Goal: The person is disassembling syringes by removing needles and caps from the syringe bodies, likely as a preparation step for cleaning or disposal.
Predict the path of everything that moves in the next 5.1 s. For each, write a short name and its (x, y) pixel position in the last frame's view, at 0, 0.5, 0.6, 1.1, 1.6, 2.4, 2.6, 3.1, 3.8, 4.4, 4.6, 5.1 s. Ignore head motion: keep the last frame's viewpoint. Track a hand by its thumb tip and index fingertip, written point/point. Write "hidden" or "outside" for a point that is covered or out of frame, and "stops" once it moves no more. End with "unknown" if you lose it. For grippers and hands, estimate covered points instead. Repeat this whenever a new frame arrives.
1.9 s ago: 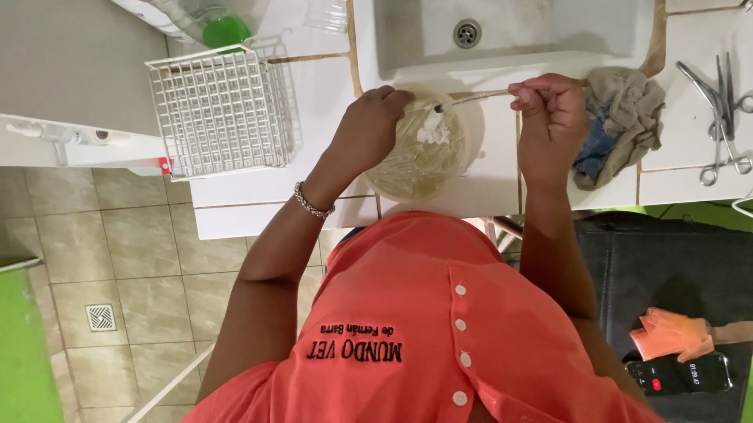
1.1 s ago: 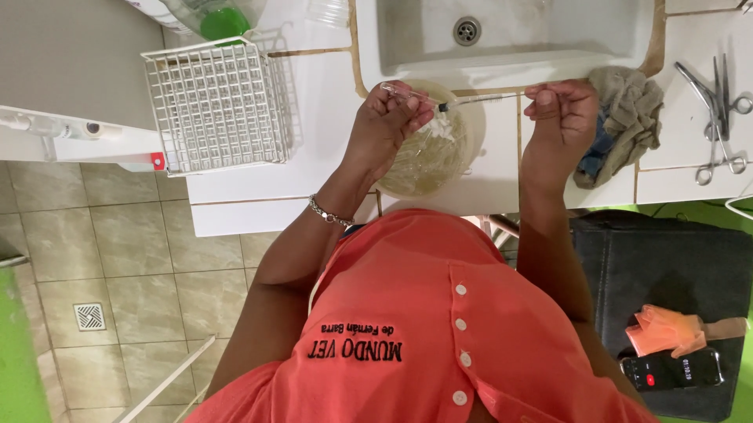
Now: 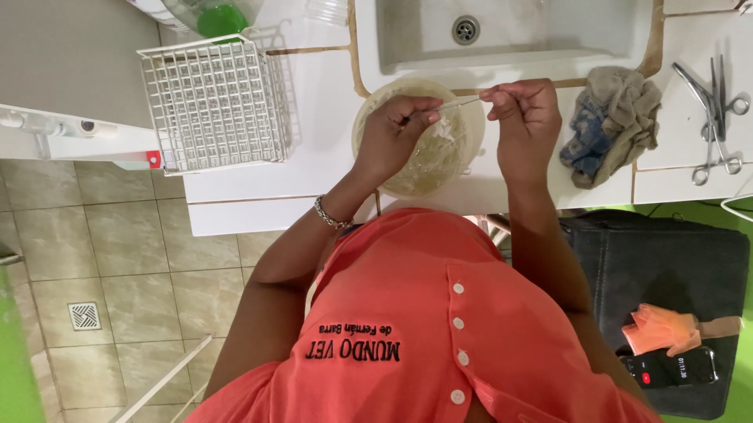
thin wire tube brush with dark tip: (469, 100) (445, 78) (442, 81) (431, 85) (431, 85) (431, 85) (431, 85) (431, 85) (431, 85) (428, 87) (419, 90) (456, 92)
crumpled white wipe: (439, 128) (439, 128) (439, 128) (421, 109) (398, 85) (440, 94) (444, 107) (432, 122) (420, 120) (435, 121) stops
small clear tube: (441, 107) (396, 83) (394, 84) (386, 97) (383, 94) (432, 92) (414, 70) (377, 21) outside hidden hidden hidden
left hand: (435, 112)/(436, 101) (396, 95)/(401, 91) (393, 98)/(399, 91) (385, 103)/(388, 84) (377, 96)/(382, 80) (430, 100)/(437, 89) (429, 120)/(430, 108) (383, 75)/(395, 72) outside (376, 111)/(366, 107) (371, 123)/(367, 123) (393, 116)/(391, 105)
right hand: (501, 88)/(507, 93) (480, 71)/(485, 68) (463, 75)/(469, 68) (426, 113)/(425, 98) (405, 102)/(406, 102) (431, 125)/(428, 123) (436, 135)/(437, 134) (437, 136)/(431, 130) (431, 126)/(419, 111) (441, 90)/(443, 82) (422, 98)/(418, 87) (497, 76)/(487, 77)

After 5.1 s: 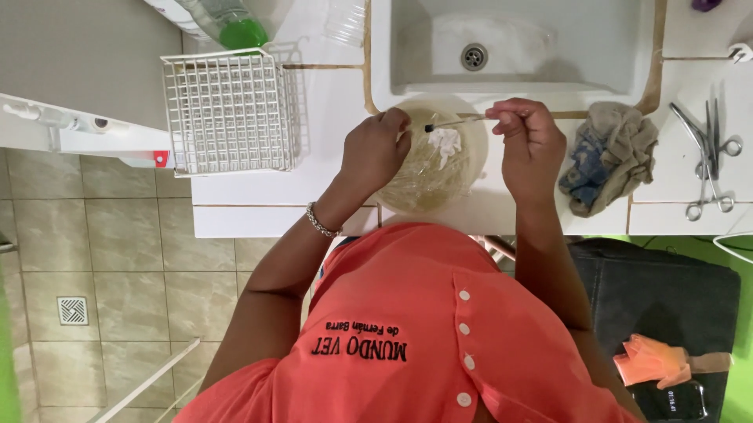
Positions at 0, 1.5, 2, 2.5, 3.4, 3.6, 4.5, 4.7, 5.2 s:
thin wire tube brush with dark tip: (468, 120) (453, 126) (456, 127) (442, 106) hidden hidden hidden hidden (438, 111)
crumpled white wipe: (445, 142) (445, 142) (445, 142) (445, 142) (423, 112) (411, 120) (426, 124) (432, 134) (470, 136)
small clear tube: hidden (439, 133) (440, 137) (397, 130) (388, 123) (385, 121) (429, 133) (427, 130) (442, 140)
left hand: (405, 137)/(403, 126) (442, 138)/(447, 129) (442, 141)/(447, 131) (395, 132)/(398, 126) (391, 132)/(393, 115) (389, 131)/(394, 115) (436, 132)/(445, 122) (427, 125)/(430, 119) (431, 135)/(441, 124)
right hand: (509, 108)/(499, 108) (468, 118)/(463, 116) (469, 120)/(463, 118) (460, 98)/(459, 87) (431, 123)/(439, 112) (419, 120)/(423, 126) (441, 123)/(433, 119) (448, 132)/(440, 132) (463, 134)/(462, 128)

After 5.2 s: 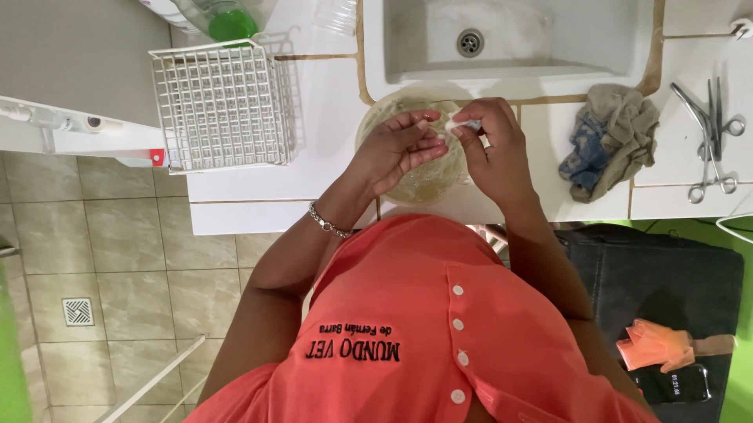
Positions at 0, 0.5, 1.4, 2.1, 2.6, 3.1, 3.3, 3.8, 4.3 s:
thin wire tube brush with dark tip: (441, 103) (441, 103) (441, 103) (441, 103) (441, 103) (441, 103) (428, 103) (465, 107) (460, 122)
crumpled white wipe: (466, 125) (457, 124) (426, 135) (419, 141) (417, 142) (430, 143) stops
small clear tube: (438, 130) (442, 141) outside hidden hidden hidden hidden hidden hidden
left hand: (426, 125)/(436, 114) (440, 145)/(449, 131) outside (363, 8)/outside outside (396, 66)/(393, 67) (389, 141)/(383, 138) (404, 132)/(404, 121) (410, 132)/(414, 123)
right hand: (458, 123)/(458, 117) (470, 118)/(473, 112) (429, 151)/(422, 141) (428, 145)/(421, 131) (426, 140)/(420, 129) (453, 103)/(463, 88) (435, 108)/(433, 101) (495, 102)/(485, 100) (492, 110)/(481, 112)

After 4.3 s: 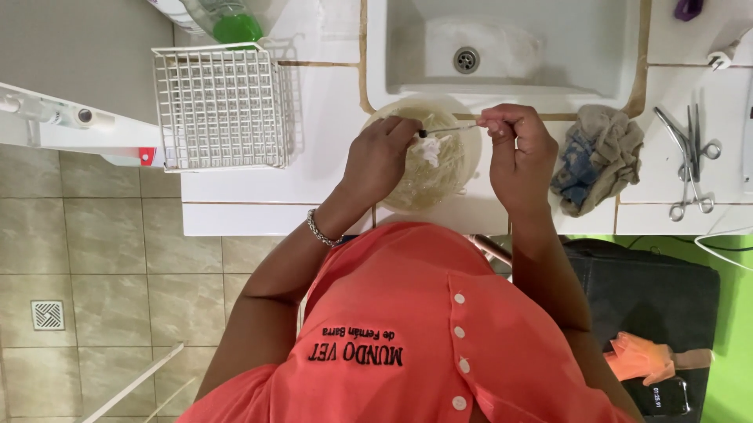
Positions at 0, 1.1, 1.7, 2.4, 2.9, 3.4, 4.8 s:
thin wire tube brush with dark tip: (464, 128) (458, 138) (446, 142) (436, 107) (444, 112) stops
crumpled white wipe: (429, 150) (429, 150) (429, 150) (429, 150) (428, 154) (405, 119) (448, 146)
small clear tube: (415, 135) (435, 142) (434, 143) (386, 130) (377, 128) (379, 127) (437, 145)
left hand: (413, 136)/(418, 128) (419, 144)/(431, 135) (421, 148)/(433, 138) (388, 141)/(390, 128) (379, 131)/(384, 122) (386, 141)/(388, 123) (437, 139)/(437, 133)
right hand: (497, 116)/(486, 118) (487, 129)/(476, 128) (468, 134)/(459, 132) (453, 102)/(456, 95) (441, 150)/(439, 145) (415, 122)/(418, 131) (454, 145)/(447, 138)

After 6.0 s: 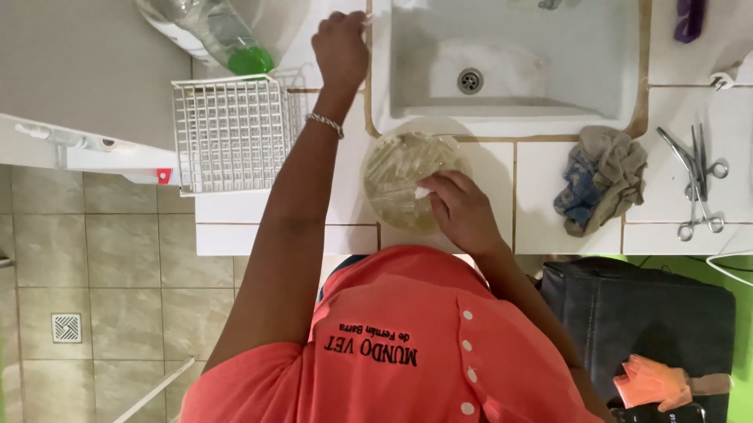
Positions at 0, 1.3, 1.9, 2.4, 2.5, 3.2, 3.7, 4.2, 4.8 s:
thin wire tube brush with dark tip: (438, 134) (431, 138) (463, 157) (460, 167) (462, 165) (458, 159) (479, 150) (429, 137) (429, 137)
crumpled white wipe: (422, 192) (424, 175) (424, 175) (424, 175) (424, 175) (424, 175) (424, 175) (424, 175) (406, 142)
small clear tube: hidden hidden (399, 146) (402, 155) (402, 155) (404, 154) (411, 168) (382, 157) (383, 153)
left hand: (353, 32)/(364, 27) (382, 172)/(382, 169) (399, 153)/(397, 139) (394, 151)/(395, 148) (394, 151)/(395, 148) (399, 151)/(402, 152) (409, 172)/(416, 162) (381, 167)/(386, 157) (377, 166)/(385, 156)
right hand: (436, 194)/(422, 183) (441, 139)/(435, 133) (498, 150)/(494, 148) (492, 161)/(488, 162) (492, 160)/(488, 161) (484, 156)/(480, 154) (511, 143)/(512, 135) (444, 157)/(456, 136) (409, 149)/(408, 137)

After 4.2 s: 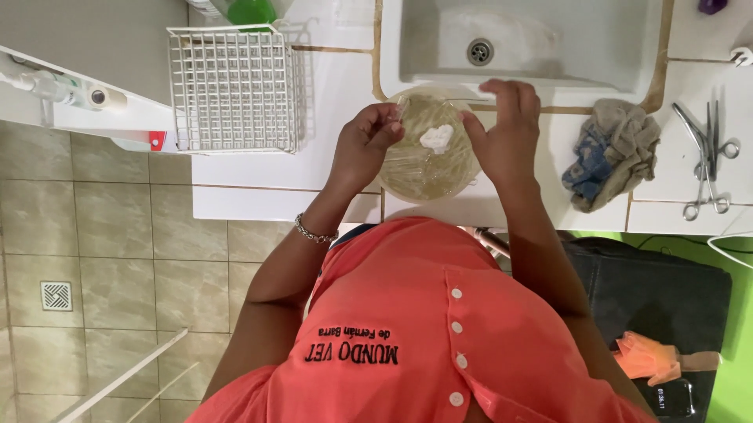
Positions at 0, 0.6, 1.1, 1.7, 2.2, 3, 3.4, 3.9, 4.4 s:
thin wire tube brush with dark tip: (447, 100) (447, 100) (447, 100) (447, 100) (447, 100) (447, 100) (447, 100) (445, 96) (476, 98)
crumpled white wipe: (437, 139) (421, 103) (421, 105) (438, 125) (449, 120) (431, 132) stops
small clear tube: (398, 115) (399, 111) (399, 109) (427, 130) hidden hidden hidden hidden hidden
left hand: (397, 125)/(402, 115) (391, 125)/(400, 115) (396, 121)/(402, 109) (425, 127)/(435, 111) (411, 142)/(422, 133) (346, 19)/(353, 1) (365, 39)/(362, 17) (402, 129)/(393, 122) (412, 122)/(417, 112)
right hand: (463, 118)/(478, 94) (424, 110)/(424, 97) (427, 103)/(429, 100) (435, 128)/(431, 119) (447, 121)/(444, 112) (457, 134)/(458, 117) (478, 111)/(492, 86) (453, 103)/(452, 99) (520, 93)/(522, 92)

